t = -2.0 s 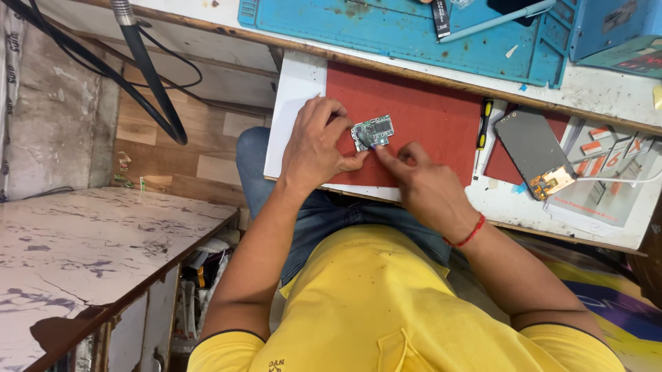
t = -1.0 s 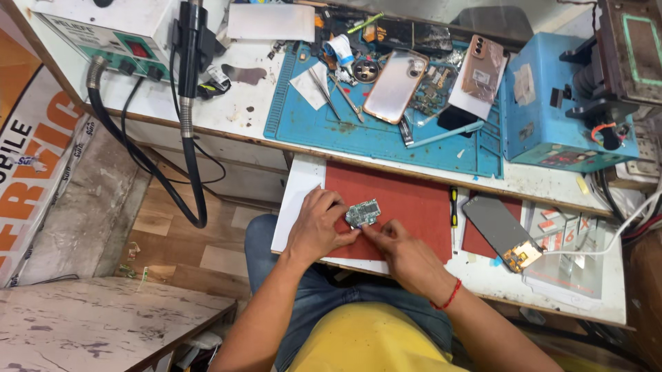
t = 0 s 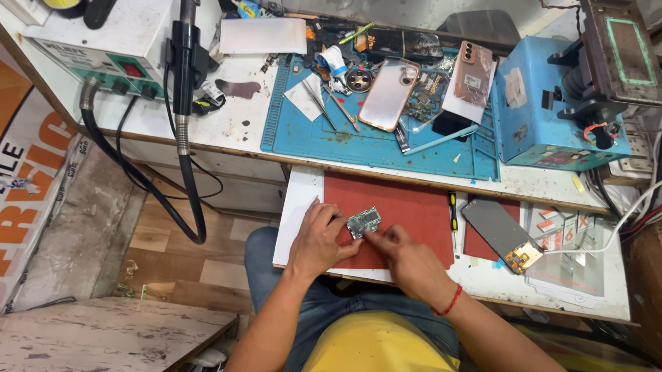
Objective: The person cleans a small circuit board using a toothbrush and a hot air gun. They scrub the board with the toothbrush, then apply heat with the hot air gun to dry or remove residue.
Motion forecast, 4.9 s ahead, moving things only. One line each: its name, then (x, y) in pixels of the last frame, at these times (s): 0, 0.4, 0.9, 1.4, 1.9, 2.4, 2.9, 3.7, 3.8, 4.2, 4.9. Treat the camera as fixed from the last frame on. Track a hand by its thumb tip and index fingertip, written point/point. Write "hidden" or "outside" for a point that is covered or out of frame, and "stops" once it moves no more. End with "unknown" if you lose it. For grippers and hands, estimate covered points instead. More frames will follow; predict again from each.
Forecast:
purple toothbrush: (362, 228) (367, 226) (368, 229) (368, 228) (368, 225) (364, 228) (361, 231) (363, 226) (373, 210) (368, 229) (356, 232)
right hand: (391, 251)/(370, 228) (395, 254)/(373, 225) (398, 258)/(374, 229) (400, 254)/(374, 226) (392, 250)/(371, 225) (360, 363)/(355, 366) (394, 256)/(371, 228) (391, 249)/(370, 223) (396, 247)/(375, 220) (389, 248)/(373, 227) (388, 248)/(365, 224)

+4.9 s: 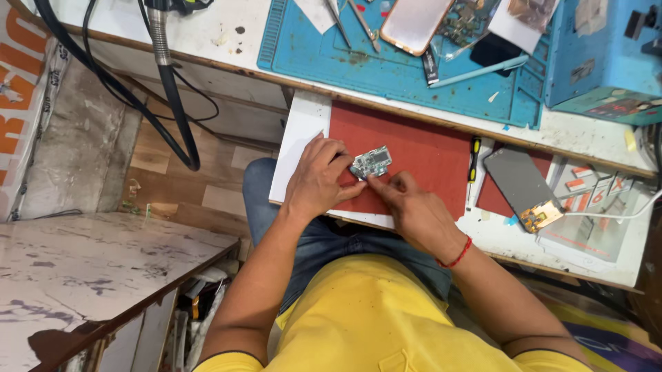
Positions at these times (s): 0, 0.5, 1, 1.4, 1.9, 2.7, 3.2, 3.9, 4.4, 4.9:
purple toothbrush: (364, 176) (368, 174) (372, 176) (382, 174) (376, 166) (369, 176) (368, 173) (374, 164) (370, 174) (373, 170)

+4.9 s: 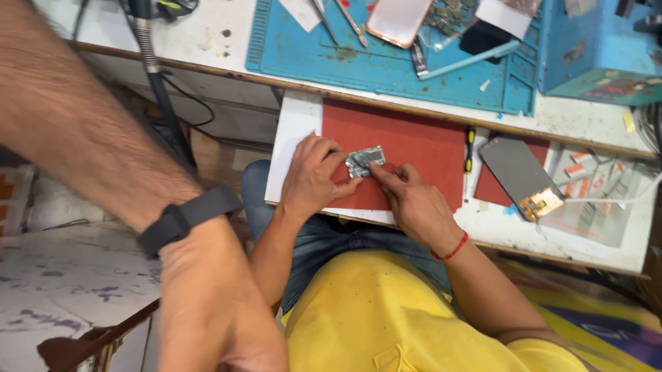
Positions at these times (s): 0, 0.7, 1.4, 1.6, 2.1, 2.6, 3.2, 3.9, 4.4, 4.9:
purple toothbrush: (367, 165) (367, 162) (378, 148) (376, 150) (372, 156) (373, 158) (372, 158) (372, 159) (371, 158) (383, 149)
right hand: (387, 192)/(374, 168) (388, 190)/(375, 164) (405, 178)/(385, 148) (403, 183)/(382, 154) (397, 185)/(379, 158) (393, 183)/(378, 157) (392, 182)/(377, 156) (392, 183)/(378, 158) (393, 183)/(377, 158) (402, 180)/(385, 153)

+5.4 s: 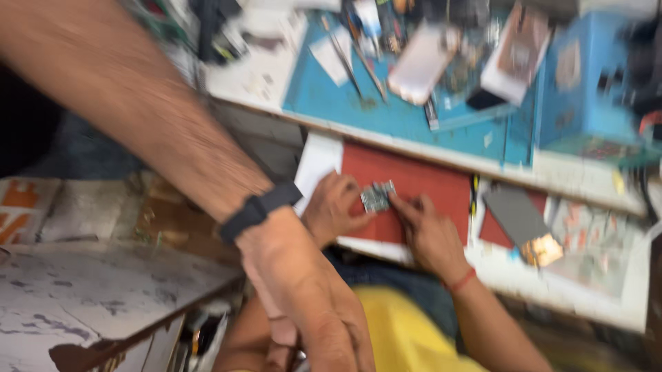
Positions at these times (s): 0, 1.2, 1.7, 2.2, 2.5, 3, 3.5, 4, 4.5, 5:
purple toothbrush: (386, 192) (385, 201) (383, 201) (381, 203) (391, 201) (395, 191) (391, 192) (389, 192) (384, 203) (379, 208)
right hand: (404, 218)/(392, 196) (408, 222)/(395, 200) (403, 226)/(389, 202) (409, 231)/(387, 200) (413, 231)/(397, 203) (418, 223)/(401, 195) (412, 225)/(396, 196) (410, 226)/(394, 197) (409, 231)/(389, 200) (407, 238)/(385, 208)

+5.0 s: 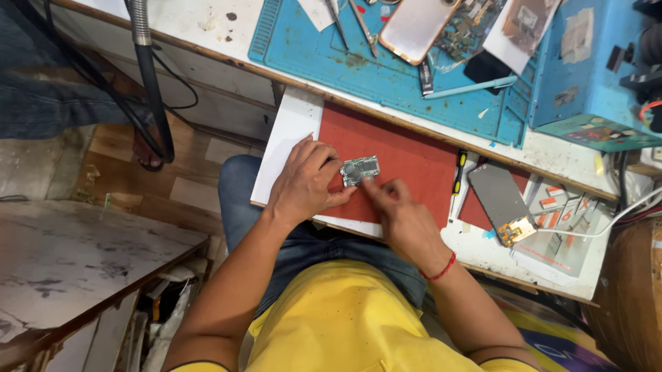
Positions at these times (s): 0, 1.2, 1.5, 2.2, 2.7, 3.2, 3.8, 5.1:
purple toothbrush: (360, 178) (369, 175) (374, 160) (376, 162) (372, 162) (365, 176) (373, 163) (377, 156)
right hand: (388, 210)/(367, 178) (395, 213)/(378, 177) (385, 195)/(378, 167) (400, 193)/(386, 164) (394, 197)/(380, 165) (391, 211)/(373, 174) (393, 199)/(378, 167) (393, 192)/(384, 159)

